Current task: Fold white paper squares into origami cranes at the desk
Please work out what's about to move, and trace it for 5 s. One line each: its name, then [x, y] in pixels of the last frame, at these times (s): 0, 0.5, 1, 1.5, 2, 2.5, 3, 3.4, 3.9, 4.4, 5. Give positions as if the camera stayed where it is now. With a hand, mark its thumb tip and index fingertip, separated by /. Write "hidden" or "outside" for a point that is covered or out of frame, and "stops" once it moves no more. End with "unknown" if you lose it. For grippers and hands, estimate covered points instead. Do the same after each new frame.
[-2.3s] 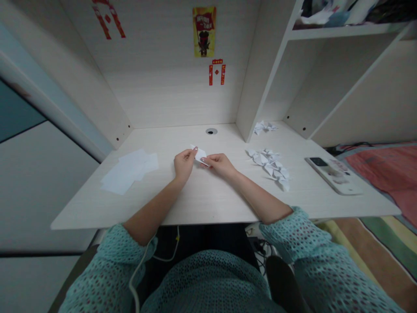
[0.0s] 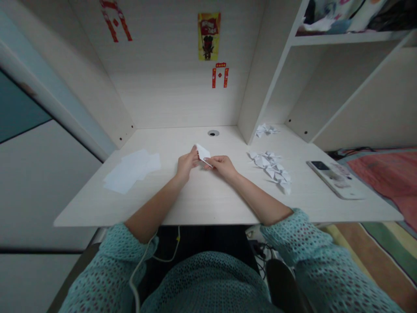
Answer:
partly folded white paper crane: [203, 154] [204, 153] [202, 157] [200, 158] [196, 157] [194, 157] [200, 150] [202, 152] [203, 154] [209, 151] [204, 152]
left hand: [197, 148]/[202, 154] [201, 150]/[205, 157] [202, 152]/[202, 155] [197, 149]/[197, 151] [191, 146]/[192, 151] [187, 145]/[190, 148] [200, 150]/[202, 154] [202, 152]/[202, 151] [201, 152]/[203, 147] stops
right hand: [205, 159]/[204, 166] [205, 159]/[204, 166] [201, 162]/[202, 168] [200, 163]/[201, 170] [201, 165]/[200, 170] [201, 165]/[201, 171] [204, 161]/[204, 168] [211, 155]/[207, 153] [205, 161]/[202, 155] [210, 156]/[209, 152] [209, 156]/[207, 151]

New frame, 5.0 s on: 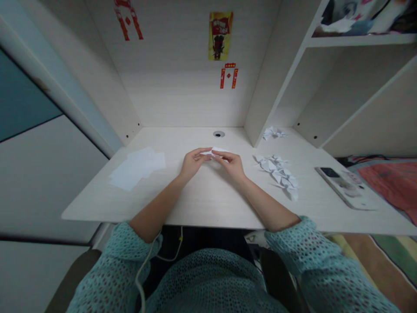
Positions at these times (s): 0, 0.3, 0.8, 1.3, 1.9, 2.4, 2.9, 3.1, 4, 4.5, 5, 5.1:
partly folded white paper crane: [210, 153] [215, 151] [216, 151] [216, 150] [222, 147] [215, 150] [216, 150] [216, 149] [215, 151] [215, 150] [211, 152] [212, 152]
left hand: [210, 155]/[211, 150] [210, 154]/[210, 152] [210, 154]/[210, 152] [210, 153]/[210, 150] [204, 148]/[203, 146] [212, 156]/[210, 144] [211, 153]/[209, 146] [211, 153]/[209, 146] [210, 152]/[209, 147] [215, 158]/[213, 152] [213, 155]/[213, 156] [213, 155]/[213, 156]
right hand: [214, 157]/[212, 153] [217, 154]/[214, 153] [217, 154]/[215, 153] [218, 153]/[216, 152] [223, 150]/[221, 148] [220, 153]/[216, 151] [219, 153]/[218, 150] [220, 152]/[218, 150] [220, 153]/[220, 150] [221, 153]/[222, 149] [218, 155]/[217, 151] [218, 155]/[218, 150]

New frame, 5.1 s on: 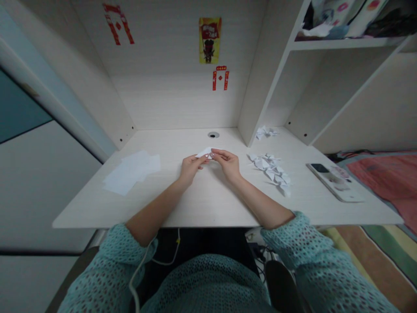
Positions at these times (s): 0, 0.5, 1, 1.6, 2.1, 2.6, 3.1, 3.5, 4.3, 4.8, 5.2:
left hand: [207, 155]/[208, 157] [204, 153]/[211, 157] [208, 156]/[210, 160] [210, 158]/[210, 161] [211, 160]/[212, 164] [212, 161]/[210, 160] [204, 155]/[199, 151] [207, 158]/[208, 150] [208, 157]/[209, 156] stops
right hand: [212, 155]/[212, 151] [215, 153]/[215, 148] [214, 153]/[213, 151] [215, 154]/[223, 154] [217, 152]/[223, 150] [215, 155]/[213, 150] [210, 157]/[208, 154] [209, 158]/[208, 152] [211, 156]/[210, 156] stops

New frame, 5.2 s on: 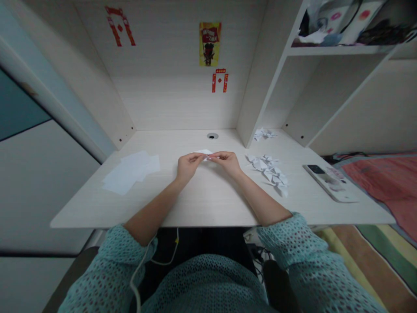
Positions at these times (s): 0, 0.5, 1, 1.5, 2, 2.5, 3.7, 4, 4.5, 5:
left hand: [205, 156]/[206, 156] [205, 156]/[205, 156] [203, 154]/[202, 154] [202, 154]/[201, 153] [202, 154]/[201, 153] [202, 153]/[201, 152] [202, 154]/[190, 153] [200, 153]/[188, 154] [202, 156]/[197, 158] [199, 154]/[193, 156]

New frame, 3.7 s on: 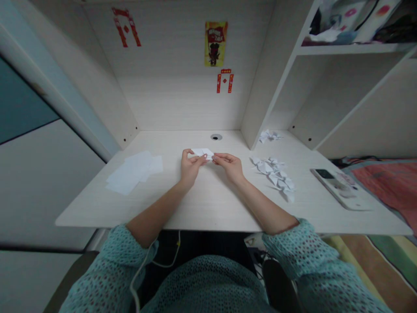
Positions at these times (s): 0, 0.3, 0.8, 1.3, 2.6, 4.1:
left hand: [206, 156]/[193, 154] [204, 155]/[191, 155] [206, 158]/[200, 160] [203, 156]/[196, 157] [203, 157]/[199, 150] [206, 157]/[206, 156]

